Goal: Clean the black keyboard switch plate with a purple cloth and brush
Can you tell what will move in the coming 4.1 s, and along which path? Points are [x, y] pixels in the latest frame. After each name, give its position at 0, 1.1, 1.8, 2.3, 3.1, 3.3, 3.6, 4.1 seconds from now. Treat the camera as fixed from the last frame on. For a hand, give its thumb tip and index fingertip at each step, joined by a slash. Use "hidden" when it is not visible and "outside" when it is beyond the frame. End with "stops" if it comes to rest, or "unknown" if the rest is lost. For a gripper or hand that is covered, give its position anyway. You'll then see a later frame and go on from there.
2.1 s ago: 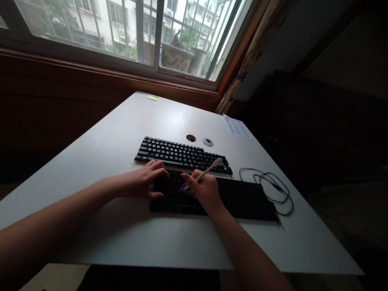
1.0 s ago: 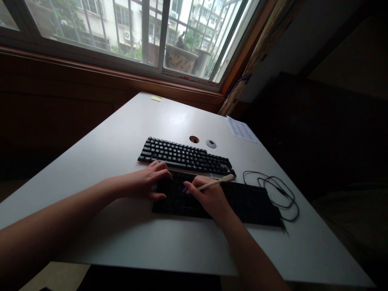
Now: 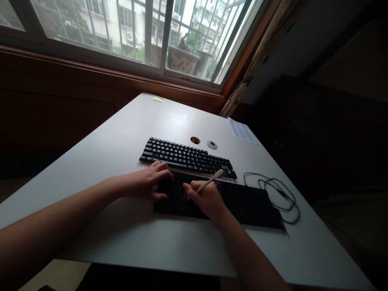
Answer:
purple cloth: [189, 195] [187, 192] [187, 190] [182, 192] stops
right hand: [186, 185]/[196, 199] [186, 183]/[193, 197] [185, 181]/[190, 193] [180, 184]/[188, 196] stops

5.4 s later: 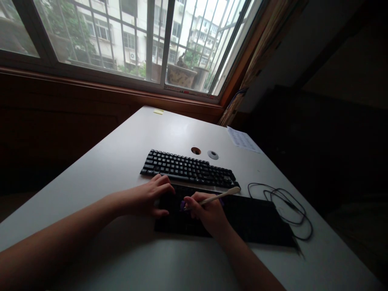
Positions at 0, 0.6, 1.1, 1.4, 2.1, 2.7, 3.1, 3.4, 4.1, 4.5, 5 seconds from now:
beige toothbrush-style brush: [213, 198] [239, 191] [244, 190] [228, 193] [247, 190] [235, 190] [226, 194] [214, 188] [215, 190] stops
purple cloth: [184, 206] [205, 198] [200, 207] [196, 206] [210, 203] [209, 201] [201, 199] stops
right hand: [185, 198]/[188, 211] [219, 180]/[212, 193] [227, 179]/[220, 192] [204, 187]/[205, 203] [223, 182]/[224, 199] [212, 184]/[217, 200] [201, 188]/[204, 199] [194, 187]/[200, 201] stops

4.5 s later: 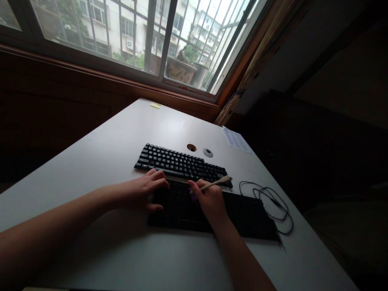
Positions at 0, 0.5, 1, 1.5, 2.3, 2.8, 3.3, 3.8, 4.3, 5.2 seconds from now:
beige toothbrush-style brush: [211, 184] [212, 185] [213, 185] [209, 183] [209, 182] [209, 186] [205, 184] [207, 184] [203, 177] [199, 178]
purple cloth: [193, 196] [193, 195] [194, 195] [191, 194] [189, 192] [190, 194] [219, 201] [219, 201] [218, 201] [216, 199]
right hand: [191, 182]/[195, 195] [192, 181]/[196, 196] [190, 181]/[193, 193] [186, 182]/[190, 193] [188, 182]/[192, 195] [187, 182]/[189, 192] [185, 182]/[188, 194] [185, 181]/[188, 192] [181, 177]/[184, 189] [179, 179]/[185, 192]

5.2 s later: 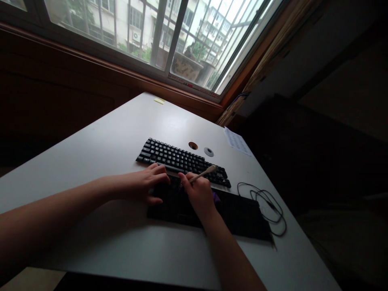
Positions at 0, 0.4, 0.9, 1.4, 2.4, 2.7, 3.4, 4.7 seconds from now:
beige toothbrush-style brush: [200, 175] [198, 174] [201, 175] [209, 175] [199, 176] [194, 177] [196, 179] [198, 182]
purple cloth: [215, 197] [215, 197] [215, 197] [202, 192] [214, 197] stops
right hand: [181, 175]/[185, 188] [180, 176]/[185, 189] [181, 175]/[183, 187] [189, 170]/[188, 182] [179, 176]/[180, 189] [176, 178]/[180, 193] [176, 180]/[182, 194] [175, 185]/[183, 199]

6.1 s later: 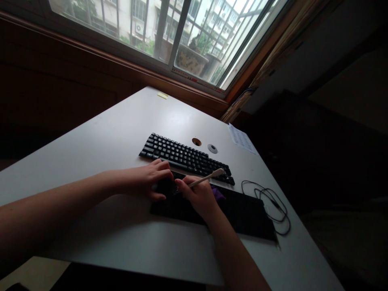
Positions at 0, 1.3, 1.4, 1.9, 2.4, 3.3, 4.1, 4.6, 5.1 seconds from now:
beige toothbrush-style brush: [202, 180] [210, 183] [206, 185] [200, 185] [204, 190] [205, 186] [198, 186] stops
purple cloth: [217, 193] [203, 194] [218, 195] [216, 194] [217, 195] [215, 195] stops
right hand: [176, 181]/[182, 193] [183, 184]/[187, 198] [180, 186]/[186, 199] [174, 192]/[180, 203] [175, 191]/[183, 200] [178, 188]/[185, 202] [173, 191]/[183, 203] [173, 194]/[181, 205] [176, 195]/[184, 207]

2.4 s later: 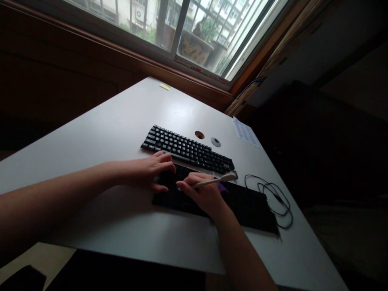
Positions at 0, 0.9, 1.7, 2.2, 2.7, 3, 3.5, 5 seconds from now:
beige toothbrush-style brush: [207, 183] [209, 179] [201, 178] [200, 179] [202, 179] [202, 179] [200, 180] [207, 184]
right hand: [178, 183]/[186, 193] [181, 180]/[188, 194] [176, 183]/[186, 195] [175, 186]/[184, 197] [178, 187]/[187, 199] [177, 189]/[185, 199] [176, 190]/[184, 202] [180, 192]/[187, 203]

